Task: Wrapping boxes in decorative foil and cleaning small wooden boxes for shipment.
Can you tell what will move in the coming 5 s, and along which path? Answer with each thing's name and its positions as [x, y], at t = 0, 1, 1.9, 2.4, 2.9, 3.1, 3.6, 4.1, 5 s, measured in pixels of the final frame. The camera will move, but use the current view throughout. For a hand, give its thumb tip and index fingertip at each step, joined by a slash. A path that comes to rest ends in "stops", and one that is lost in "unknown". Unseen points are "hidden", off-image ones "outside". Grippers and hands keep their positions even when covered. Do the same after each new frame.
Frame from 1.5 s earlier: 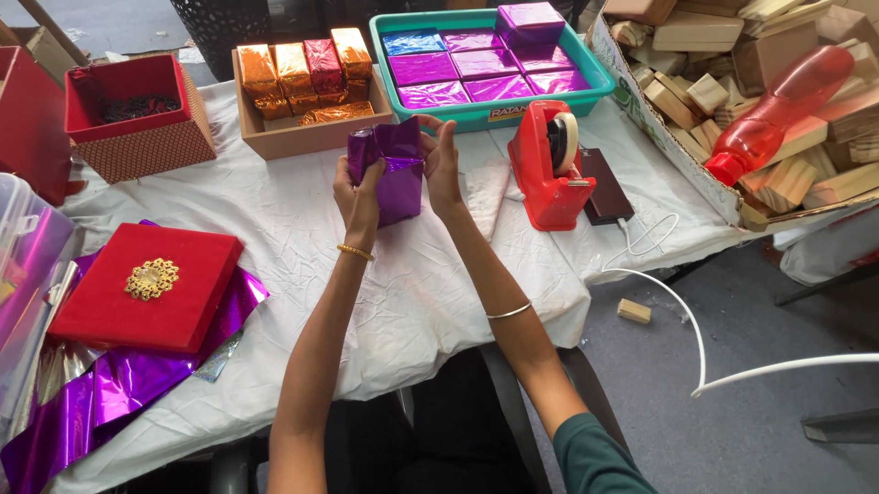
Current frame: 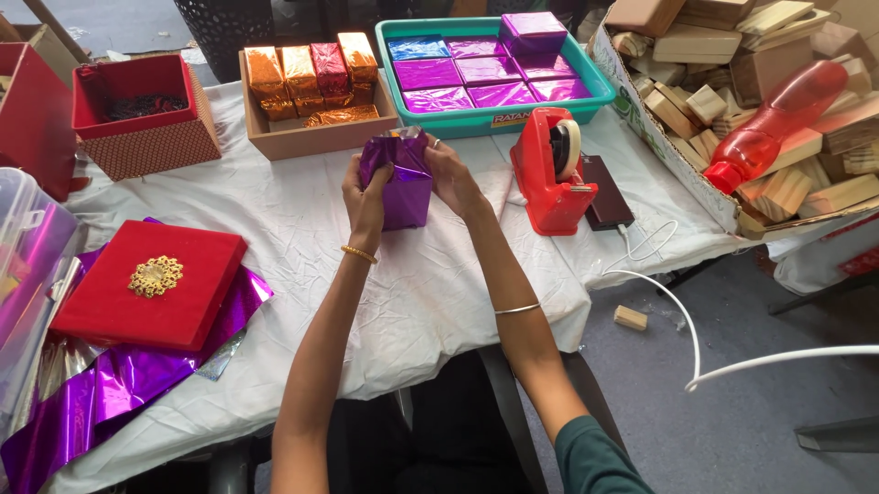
left hand: [387, 165]/[385, 163] [379, 159]/[366, 148] [384, 162]/[378, 155] [381, 159]/[371, 148] [384, 160]/[367, 146] [385, 163]/[370, 146] [343, 163]/[359, 138] [383, 168]/[381, 147] [390, 165]/[389, 156]
right hand: [431, 145]/[412, 132] [398, 149]/[401, 136] [394, 155]/[412, 129] [397, 156]/[394, 132] [408, 148]/[417, 117] [403, 154]/[417, 123] [398, 159]/[402, 137] [402, 164]/[398, 144] [390, 167]/[405, 114]

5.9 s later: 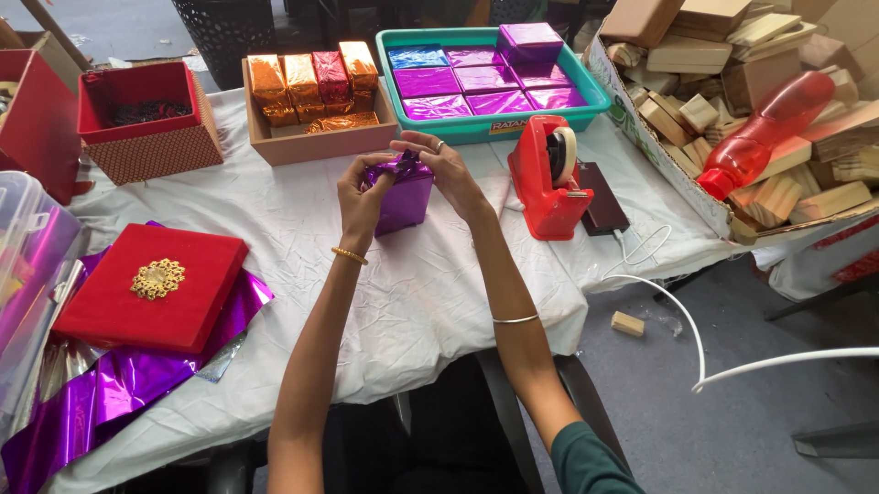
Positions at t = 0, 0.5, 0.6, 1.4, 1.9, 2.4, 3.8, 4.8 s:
left hand: [391, 170]/[391, 161] [395, 171]/[388, 157] [395, 170]/[390, 158] [397, 175]/[395, 168] [402, 177]/[396, 172] [403, 182]/[394, 178] [403, 176]/[382, 148] [395, 175]/[347, 140]
right hand: [423, 150]/[407, 134] [406, 176]/[401, 148] [406, 176]/[403, 152] [404, 188]/[405, 163] [399, 194]/[407, 153] [402, 189]/[399, 165] [406, 188]/[419, 185] [418, 159]/[427, 125]

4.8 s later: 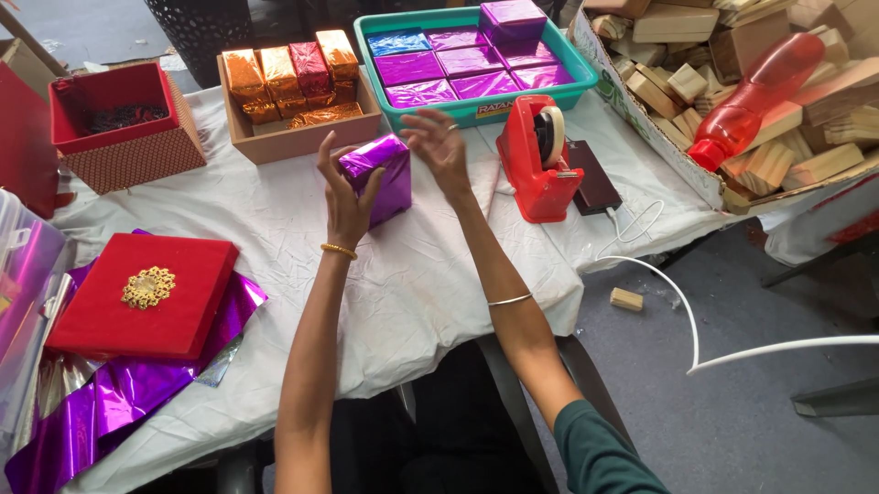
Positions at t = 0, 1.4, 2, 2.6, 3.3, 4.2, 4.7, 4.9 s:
purple foil-wrapped box: [378, 178] [365, 165] stops
right hand: [404, 150]/[411, 114] [569, 167]/[568, 180] [562, 202]/[572, 206] [398, 166]/[400, 153] [384, 159]/[399, 134] [382, 174]/[411, 149] [389, 173]/[384, 132] [390, 170]/[406, 123]

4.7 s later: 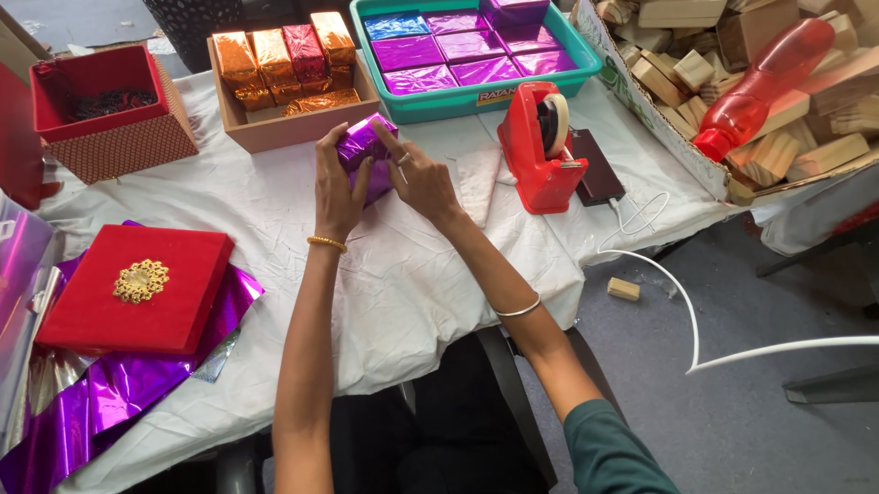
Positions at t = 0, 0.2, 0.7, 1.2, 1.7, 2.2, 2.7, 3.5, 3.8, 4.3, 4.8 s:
purple foil-wrapped box: [368, 155] [364, 156] [355, 166] [390, 145] [380, 173] [357, 152] [381, 158] [367, 140] [407, 115] [562, 27] [573, 48]
left hand: [369, 158]/[343, 125] [369, 158]/[325, 121] [393, 194]/[400, 186] [361, 170]/[304, 125] [353, 160]/[352, 154] [329, 153]/[335, 153] [349, 160]/[369, 165] [328, 155]/[354, 154] [345, 162]/[338, 158] [440, 213]/[432, 204] [448, 220]/[433, 221]
right hand: [387, 163]/[382, 120] [388, 159]/[404, 111] [407, 151]/[389, 162] [429, 139]/[419, 140] [416, 145]/[404, 151] [400, 160]/[379, 165] [406, 146]/[393, 154] [403, 160]/[397, 163] [450, 122]/[442, 126] outside/[620, 16] [611, 21]/[619, 42]

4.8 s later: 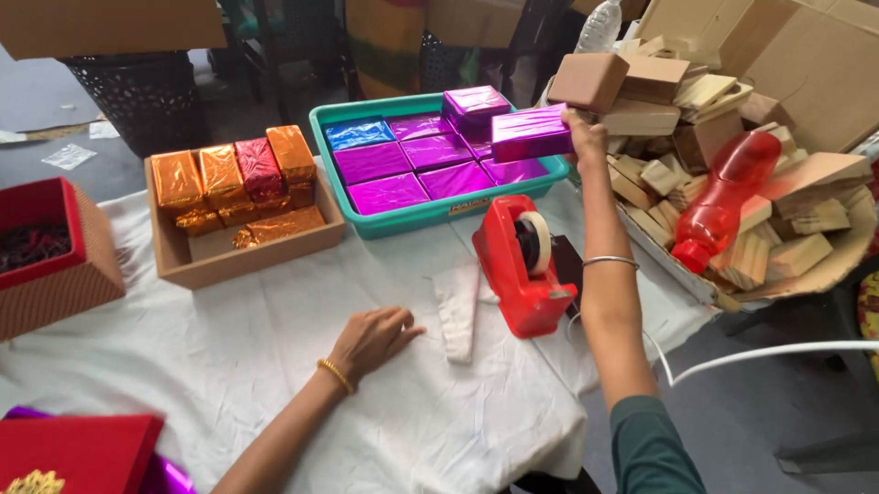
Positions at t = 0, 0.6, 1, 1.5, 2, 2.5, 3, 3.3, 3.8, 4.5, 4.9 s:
purple foil-wrapped box: [530, 133] [495, 140] [497, 138] [471, 145] [438, 139] [376, 118] [358, 117] [355, 116] [348, 118] stops
right hand: [563, 111]/[573, 126] [484, 174]/[512, 120] [500, 171]/[515, 116] [485, 168]/[502, 137] [456, 162]/[474, 106] [406, 126]/[431, 100] [367, 135]/[397, 106] [366, 151]/[386, 105] [363, 137]/[348, 117] [589, 77]/[594, 80] [677, 168]/[692, 159]

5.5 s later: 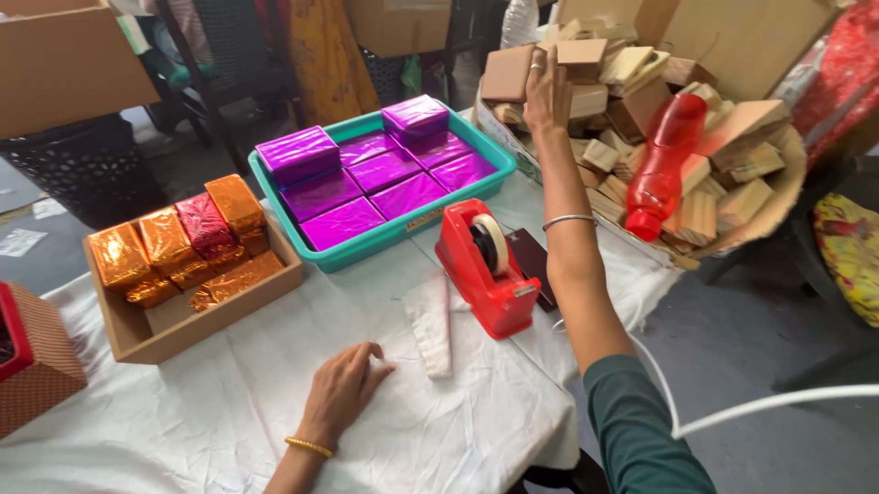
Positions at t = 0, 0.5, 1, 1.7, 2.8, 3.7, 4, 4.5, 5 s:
small hinged wooden box: [511, 74] [510, 72] [432, 43] [262, 388] [280, 382] [287, 362] [288, 355] [288, 353] [267, 351]
folded white cloth: [430, 327] [430, 327] [430, 327] [430, 327] [430, 327] [430, 327] [430, 327] [430, 327] [404, 342]
left hand: [391, 365]/[376, 356] [394, 369]/[378, 362] [393, 369]/[375, 363] [238, 386]/[174, 364] [295, 404]/[216, 339] [302, 395]/[217, 335] [305, 395]/[228, 335] [315, 394]/[233, 341] [313, 375]/[199, 346]
right hand: [533, 101]/[541, 51] [535, 92]/[533, 28] [469, 56]/[454, 18] [294, 388]/[297, 316] [323, 318]/[321, 302] [326, 290]/[333, 292] [325, 290]/[341, 309] [377, 278]/[407, 247] [408, 264]/[415, 254]

